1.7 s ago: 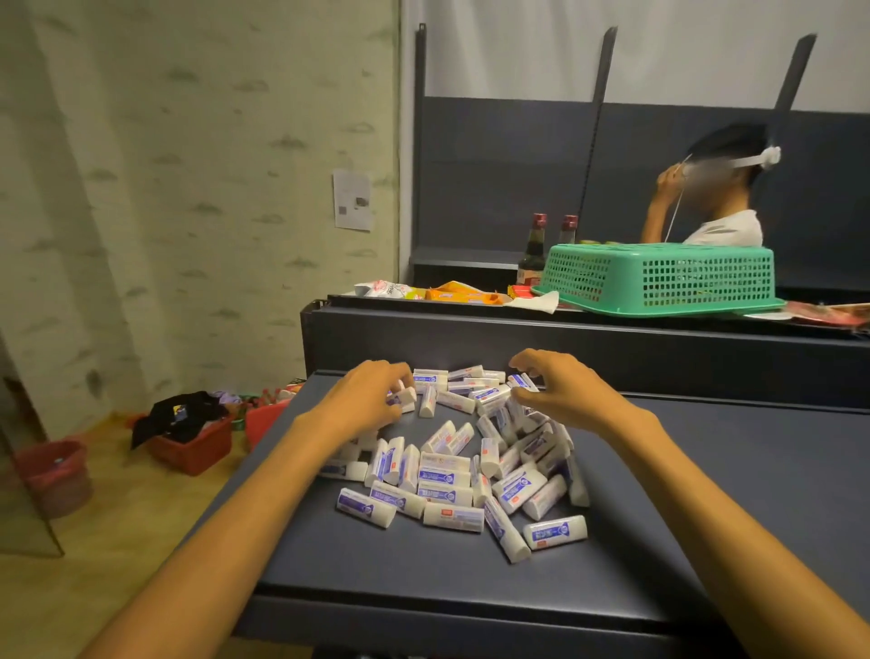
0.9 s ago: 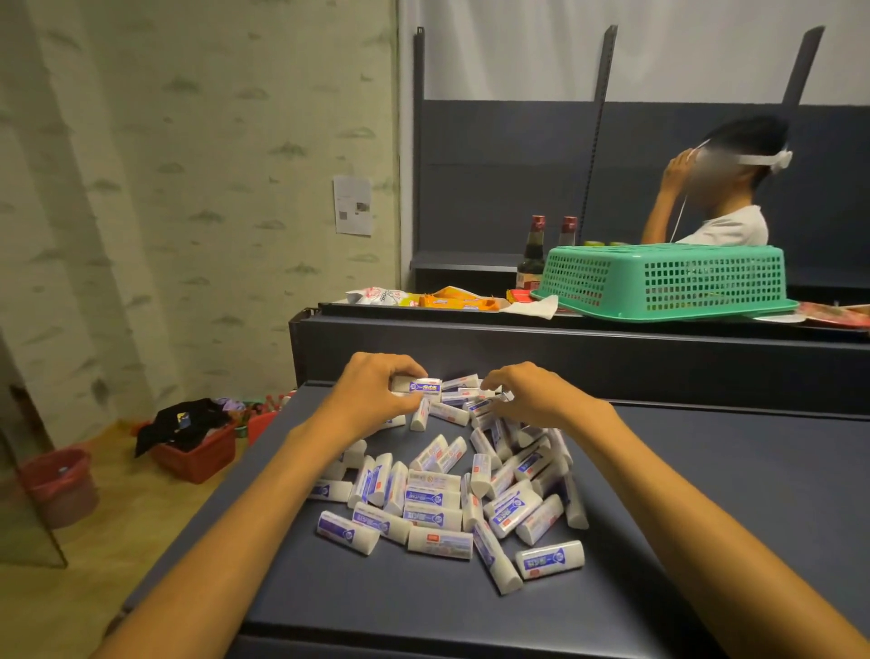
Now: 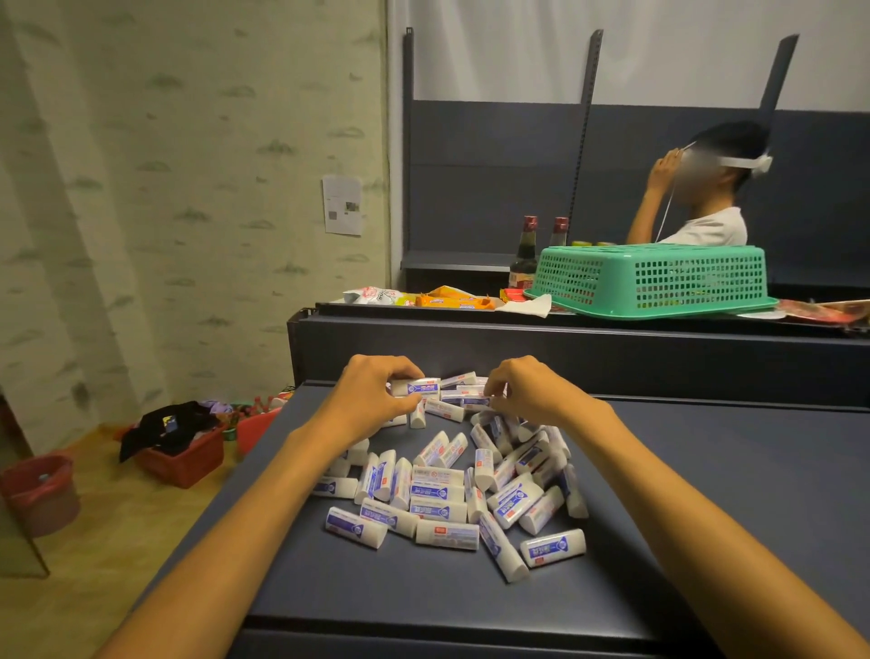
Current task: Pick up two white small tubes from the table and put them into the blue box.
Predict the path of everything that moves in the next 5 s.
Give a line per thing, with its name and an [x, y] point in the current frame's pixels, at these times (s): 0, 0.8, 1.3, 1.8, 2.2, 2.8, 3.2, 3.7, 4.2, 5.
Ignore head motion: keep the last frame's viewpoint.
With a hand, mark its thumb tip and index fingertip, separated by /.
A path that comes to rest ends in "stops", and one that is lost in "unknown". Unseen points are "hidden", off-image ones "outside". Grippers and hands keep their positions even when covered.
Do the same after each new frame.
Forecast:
small white tube with blue label: [415, 387] [411, 390] [468, 403] [806, 495] outside outside outside outside outside outside
small white tube with blue label: [492, 399] [501, 380] [566, 415] outside outside outside outside outside outside outside
left hand: [420, 398]/[425, 377] [416, 400]/[422, 380] [473, 414]/[475, 390] [825, 517]/[809, 487] outside outside outside outside outside outside
right hand: [491, 401]/[486, 394] [495, 397]/[502, 378] [552, 425]/[551, 407] outside outside outside outside outside outside outside

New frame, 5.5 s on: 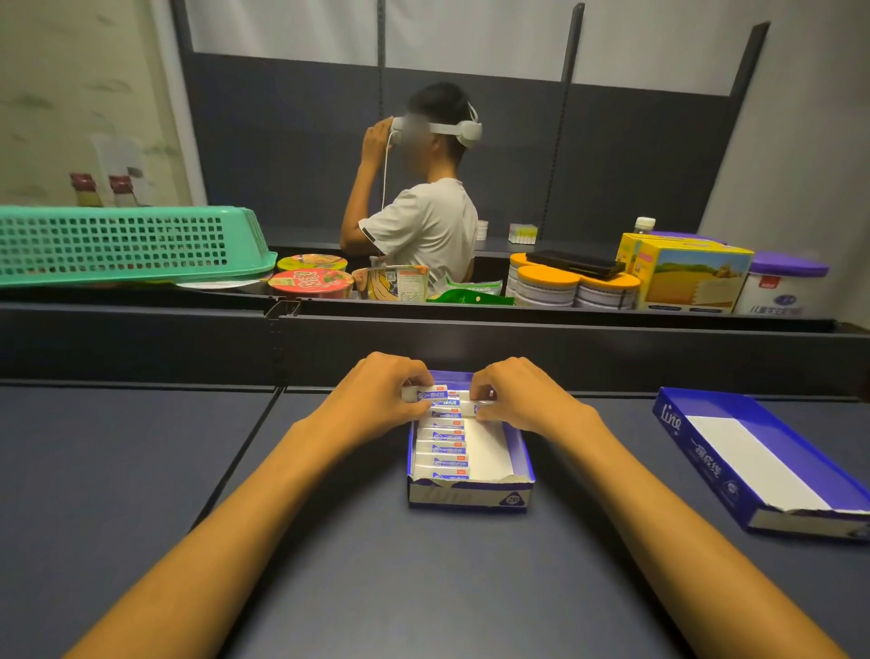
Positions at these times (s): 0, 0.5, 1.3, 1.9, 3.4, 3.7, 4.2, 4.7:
small white tube with blue label: [426, 394] [427, 393] [426, 395] [432, 380] [487, 407] [487, 409] [488, 414] [487, 425]
left hand: [431, 402]/[432, 380] [431, 402]/[431, 380] [432, 402]/[432, 380] [440, 391]/[438, 370] [488, 404]/[485, 397] [493, 410]/[494, 396] [494, 415]/[499, 399] [372, 387]/[370, 354]
right hand: [471, 412]/[471, 397] [460, 403]/[456, 394] [481, 399]/[476, 392] [500, 396]/[508, 372] [497, 412]/[500, 377] [498, 414]/[497, 377] [496, 412]/[499, 376] [487, 397]/[487, 355]

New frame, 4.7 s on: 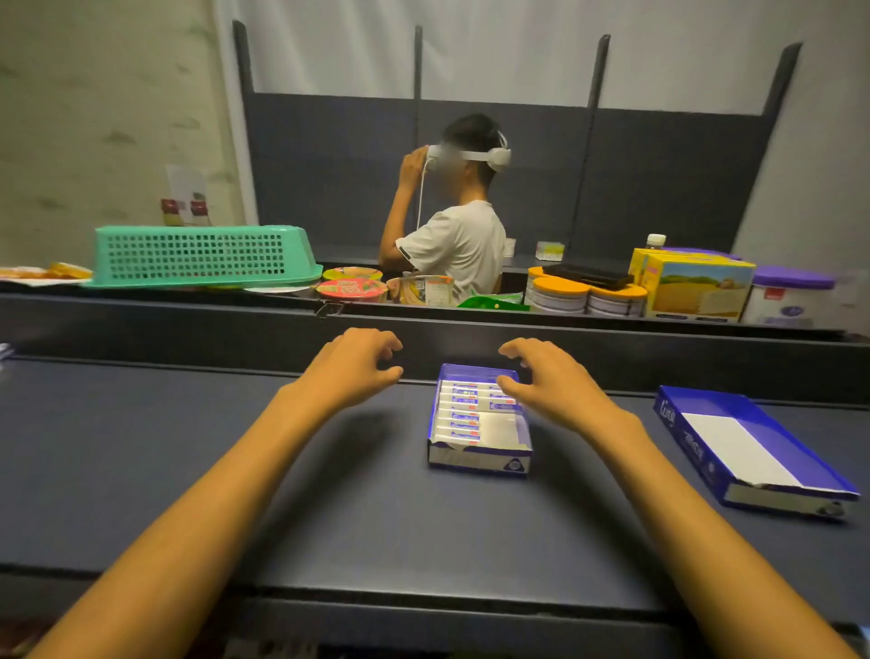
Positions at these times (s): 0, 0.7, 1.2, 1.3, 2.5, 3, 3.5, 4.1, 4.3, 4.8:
left hand: [402, 370]/[401, 344] [60, 507]/[53, 447] outside outside outside outside outside outside stops
right hand: [496, 381]/[498, 348] [204, 466]/[208, 408] outside outside outside outside outside outside outside outside

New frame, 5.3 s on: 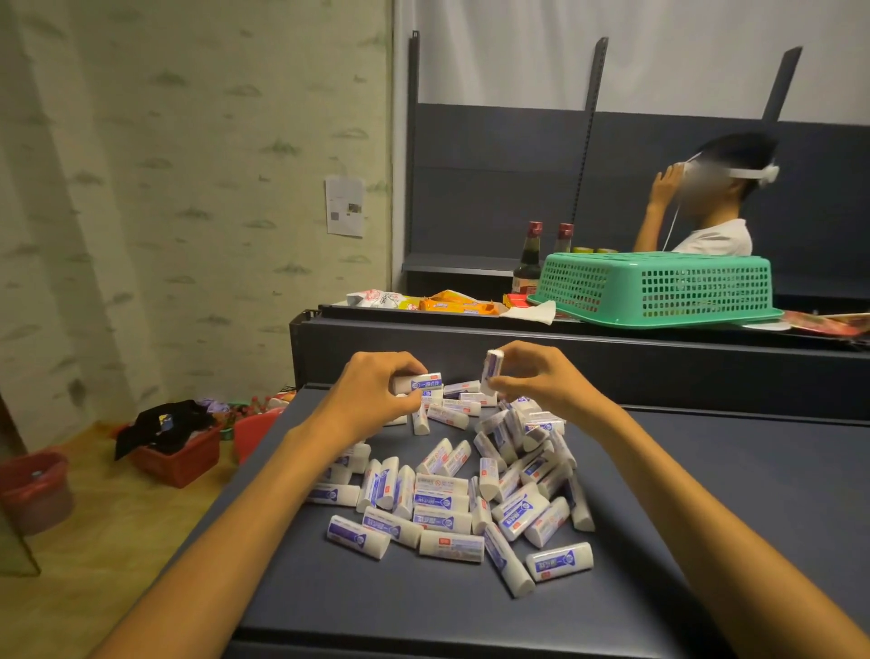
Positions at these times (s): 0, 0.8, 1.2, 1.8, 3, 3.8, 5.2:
small white tube with blue label: [417, 383] [520, 422] outside outside outside outside outside
small white tube with blue label: [491, 372] [607, 437] outside outside outside outside outside
left hand: [423, 395]/[428, 375] [521, 435]/[526, 412] outside outside outside outside outside
right hand: [492, 385]/[488, 367] [602, 454]/[596, 429] outside outside outside outside outside

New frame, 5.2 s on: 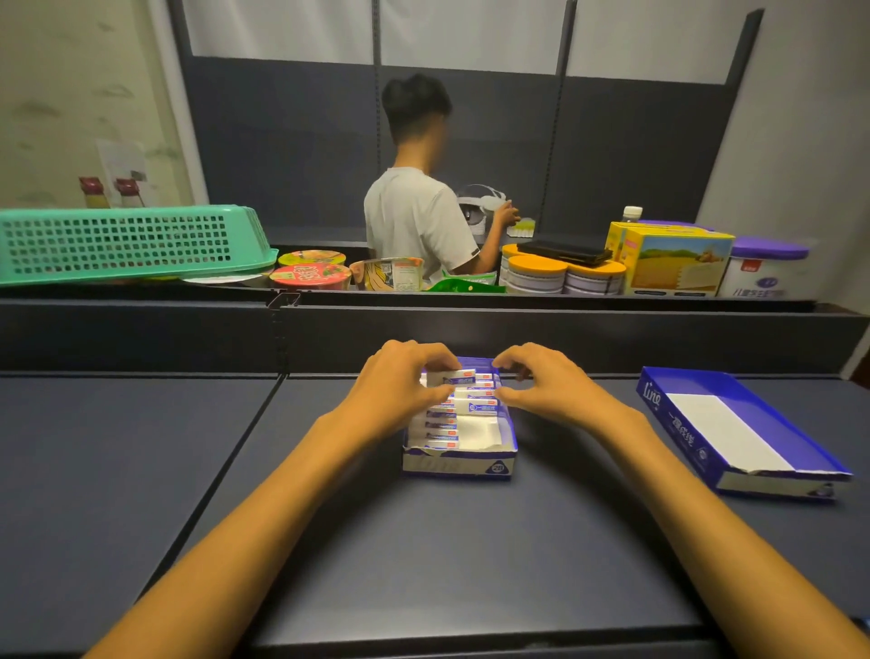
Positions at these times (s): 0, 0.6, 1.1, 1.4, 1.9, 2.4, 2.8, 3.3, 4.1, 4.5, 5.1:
small white tube with blue label: [451, 378] [484, 398] [489, 417] [487, 419] [485, 419] [481, 419] [481, 419] [481, 419] hidden hidden hidden
left hand: [454, 388]/[457, 366] [488, 413]/[485, 392] [483, 415]/[486, 401] [474, 404]/[482, 398] [474, 410]/[478, 403] [467, 402]/[470, 386] [351, 389]/[346, 360] outside outside outside outside
right hand: [490, 391]/[492, 363] [498, 402]/[498, 371] [495, 400]/[498, 371] [494, 401]/[497, 370] [493, 400]/[497, 370] [501, 391]/[506, 365] [470, 385]/[472, 355] [135, 473]/[148, 411] outside outside outside

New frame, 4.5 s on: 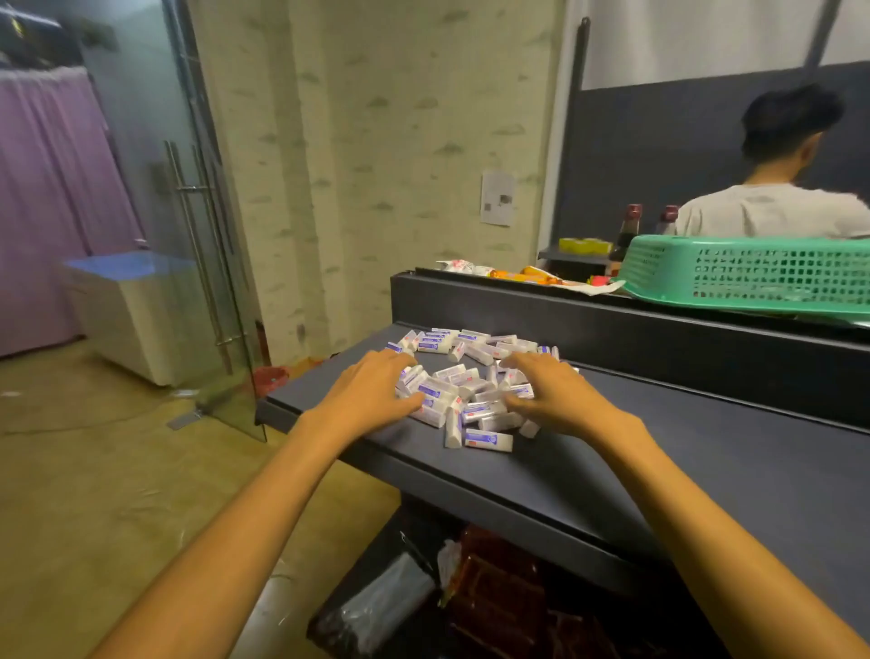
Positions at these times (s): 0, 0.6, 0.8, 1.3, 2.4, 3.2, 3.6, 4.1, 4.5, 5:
small white tube with blue label: hidden hidden [436, 343] [442, 339] [421, 321] [417, 323] [427, 331] [508, 358] [759, 480] outside
small white tube with blue label: hidden [456, 351] [456, 351] [456, 351] [460, 350] [471, 335] [487, 343] [589, 389] outside hidden
left hand: [424, 392]/[417, 355] [423, 346]/[432, 324] [431, 349]/[444, 334] [438, 342]/[446, 334] [423, 328]/[430, 313] [421, 330]/[426, 317] [428, 338]/[436, 323] [510, 370]/[518, 354] [761, 501]/[779, 481] outside
right hand: [502, 394]/[498, 360] [481, 354]/[489, 333] [491, 351]/[501, 331] [494, 343]/[503, 327] [445, 356]/[452, 350] [463, 346]/[465, 334] [475, 347]/[478, 338] [586, 409]/[579, 382] outside unknown

